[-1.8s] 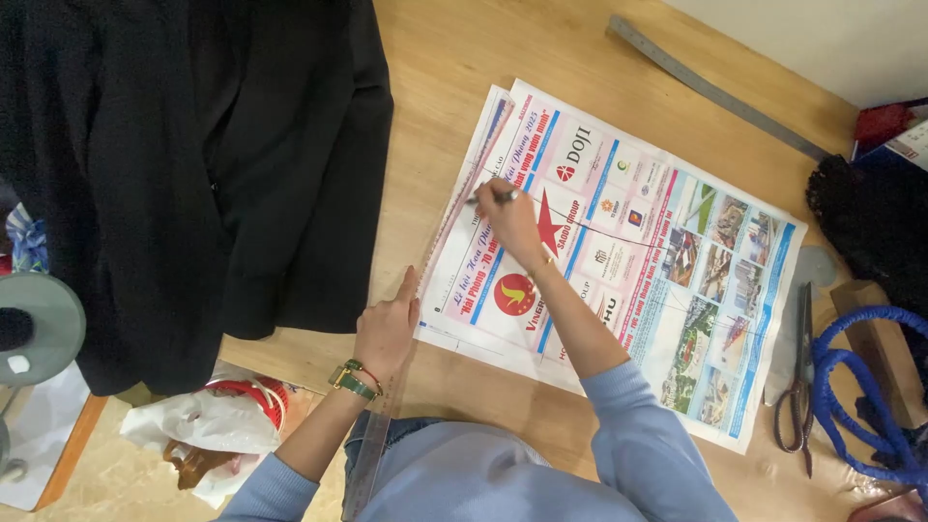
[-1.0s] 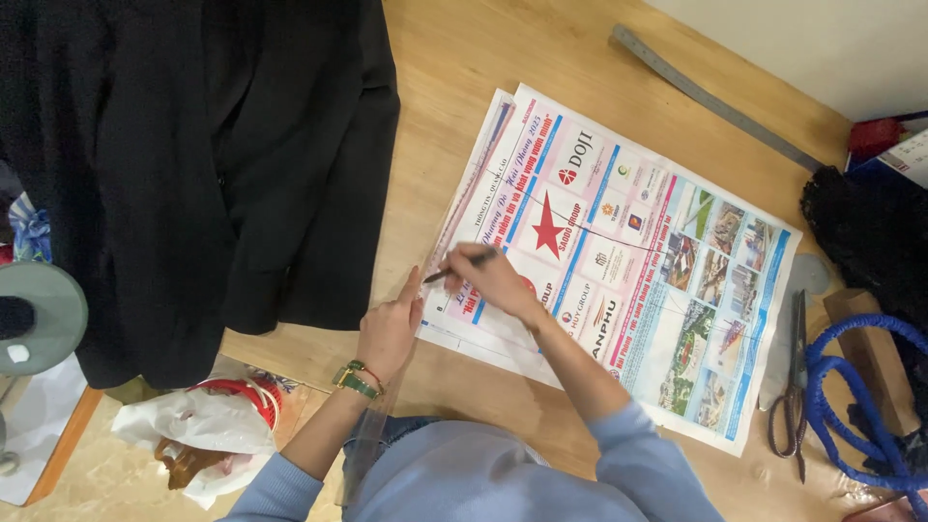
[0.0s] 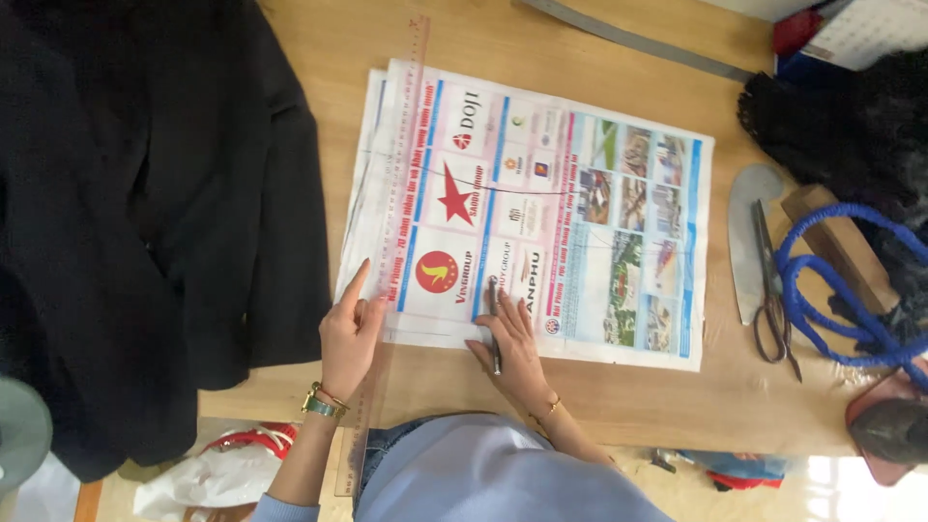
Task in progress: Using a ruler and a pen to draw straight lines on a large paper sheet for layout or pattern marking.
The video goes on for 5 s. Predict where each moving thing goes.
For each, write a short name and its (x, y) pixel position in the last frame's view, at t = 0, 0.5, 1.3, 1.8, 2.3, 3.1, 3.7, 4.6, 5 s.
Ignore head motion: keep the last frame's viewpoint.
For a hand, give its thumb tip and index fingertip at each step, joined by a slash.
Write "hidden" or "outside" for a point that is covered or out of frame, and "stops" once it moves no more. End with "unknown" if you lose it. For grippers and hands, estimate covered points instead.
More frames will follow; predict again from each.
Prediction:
long clear plastic ruler: (383, 258) (465, 264) (420, 338) (449, 390) (479, 403) (470, 398) (469, 411) (475, 423) (474, 426)
black pen: (494, 326) (544, 351) (542, 353) (581, 344) (613, 327) stops
left hand: (380, 300)/(368, 267) (445, 322)/(443, 285) (403, 385)/(400, 350) (450, 404)/(442, 372) (481, 425)/(471, 394) (479, 408)/(466, 386) stops
right hand: (463, 343)/(475, 325) (519, 352)/(524, 340) (522, 355)/(525, 347) (555, 356)/(559, 341) (584, 345)/(593, 322) stops

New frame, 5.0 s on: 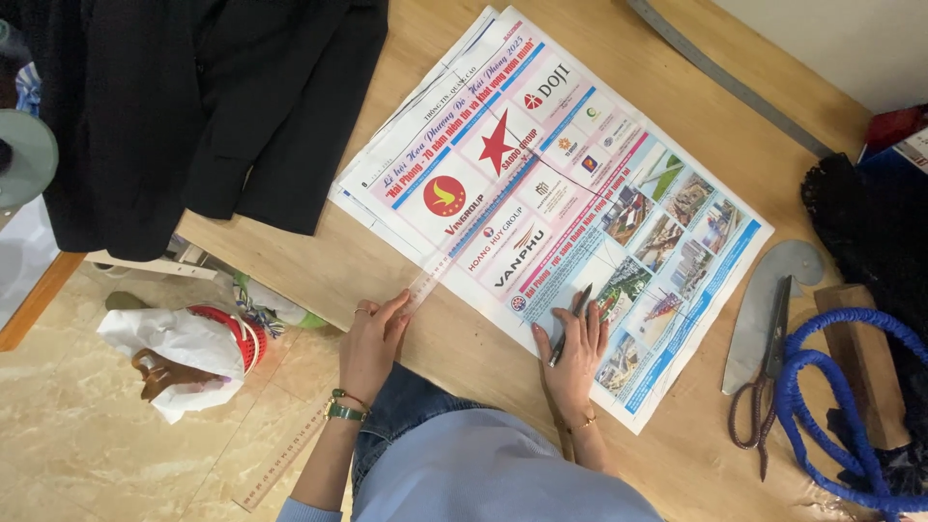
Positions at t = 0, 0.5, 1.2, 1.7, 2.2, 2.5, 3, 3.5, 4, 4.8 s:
long clear plastic ruler: (387, 326) (392, 327) (391, 326) (393, 335) (385, 391) (387, 395) (386, 393) stops
black pen: (570, 325) (570, 325) (569, 325) (571, 325) (571, 325) (571, 324) (572, 323) (575, 324) (577, 305) (560, 246)
left hand: (405, 320)/(408, 295) (404, 321)/(408, 295) (403, 323)/(408, 294) (403, 334)/(395, 318) (404, 387)/(407, 357) (412, 391)/(410, 363) (406, 386)/(410, 361) (404, 385)/(407, 358) stops
right hand: (533, 327)/(553, 314) (533, 327)/(554, 314) (532, 326)/(554, 314) (532, 328)/(554, 314) (537, 329)/(553, 314) (538, 328)/(554, 314) (541, 328)/(553, 314) (561, 325)/(560, 309) (567, 299)/(569, 273) (543, 235)/(543, 242)

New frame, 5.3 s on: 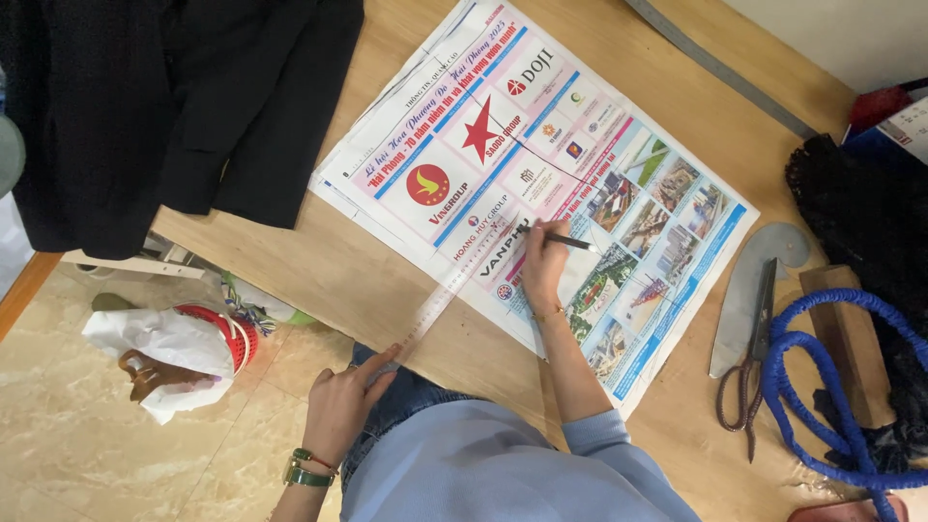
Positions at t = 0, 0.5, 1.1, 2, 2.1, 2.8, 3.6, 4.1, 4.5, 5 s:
long clear plastic ruler: (370, 384) (331, 326) (291, 334) (269, 335) (269, 335) (267, 338) (269, 335) (161, 70) (457, 228) (494, 238)
black pen: (560, 238) (592, 264) (589, 263) (588, 263) (588, 263) (480, 172) (495, 167) (513, 335) (612, 376) (590, 339)
left hand: (393, 374)/(392, 347) (332, 340)/(334, 319) (312, 322)/(317, 298) (306, 312)/(313, 292) (304, 311)/(312, 292) (306, 314)/(314, 290) (310, 314)/(315, 292) (195, 97)/(222, 109) (449, 216)/(457, 224) (454, 232)/(447, 226)
right hand: (540, 224)/(538, 232) (577, 249)/(571, 253) (573, 248)/(568, 251) (571, 248)/(566, 250) (571, 248)/(567, 250) (457, 167)/(461, 167) (473, 161)/(473, 163) (474, 333)/(486, 319) (581, 351)/(604, 365) (563, 327)/(578, 325)

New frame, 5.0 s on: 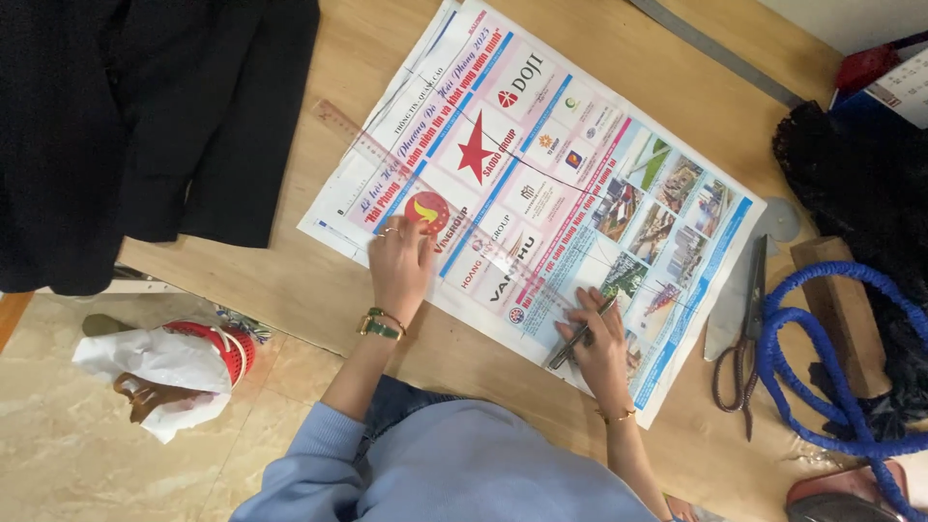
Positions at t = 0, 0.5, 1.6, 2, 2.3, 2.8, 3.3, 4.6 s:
black pen: (583, 332) (574, 324) (581, 323) (583, 319) (583, 321) (581, 323) (586, 321) (404, 141)
left hand: (433, 237)/(426, 231) (431, 234)/(419, 203) (429, 234)/(419, 197) (428, 234)/(418, 198) (429, 235)/(419, 198) (430, 235)/(419, 198) (453, 222)/(420, 193) (433, 218)/(401, 183)
right hand: (555, 322)/(570, 319) (555, 309)/(559, 312) (564, 300)/(572, 304) (564, 300)/(571, 303) (565, 301)/(573, 304) (564, 302)/(572, 306) (561, 304)/(572, 302) (385, 145)/(391, 149)

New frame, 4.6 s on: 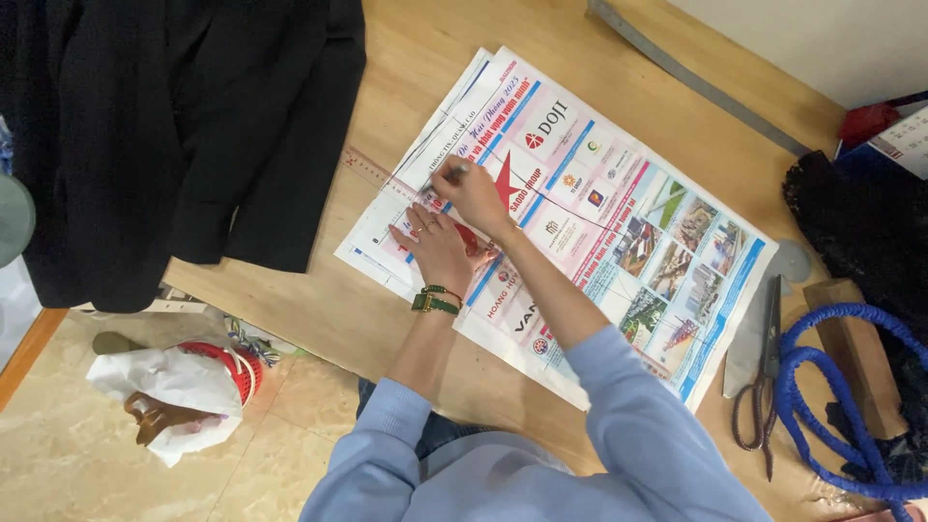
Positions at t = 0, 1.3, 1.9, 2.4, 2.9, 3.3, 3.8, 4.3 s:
long clear plastic ruler: (497, 264) (505, 259) (498, 259) (498, 256) (533, 276) (524, 331) (529, 324) (533, 322)
black pen: (444, 178) (623, 304) (608, 301) (579, 309) (513, 414) (558, 409) (579, 329) (580, 315)
left hand: (466, 251)/(438, 216) (535, 285)/(493, 247) (533, 308)/(530, 287) (513, 312)/(527, 289) (524, 304)/(523, 294) (539, 306)/(539, 294) (549, 304)/(542, 299) (548, 302)/(540, 297)
right hand: (426, 181)/(431, 185) (613, 302)/(611, 308) (600, 292)/(596, 301) (553, 313)/(578, 300) (502, 398)/(506, 398) (563, 385)/(569, 378) (579, 317)/(579, 310) (579, 300)/(574, 298)

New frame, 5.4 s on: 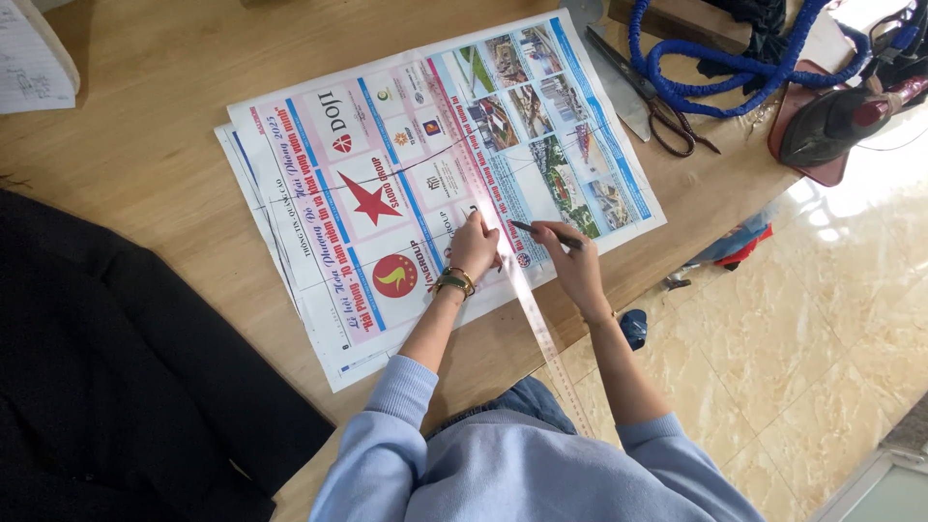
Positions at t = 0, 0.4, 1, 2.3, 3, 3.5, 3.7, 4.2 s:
long clear plastic ruler: (512, 264) (511, 263) (477, 258) (486, 183) stops
black pen: (547, 233) (527, 213) (572, 321) (599, 248) (551, 215) (544, 216) (540, 216) (551, 225)
left hand: (502, 232)/(492, 236) (501, 232)/(494, 235) (476, 272)/(473, 274) (496, 201)/(484, 195) stops
right hand: (539, 228)/(530, 222) (515, 207)/(509, 203) (528, 339)/(532, 289) (581, 237)/(572, 219) (537, 212)/(535, 212) (533, 215)/(530, 215) (530, 213)/(527, 215) (529, 234)/(533, 239)

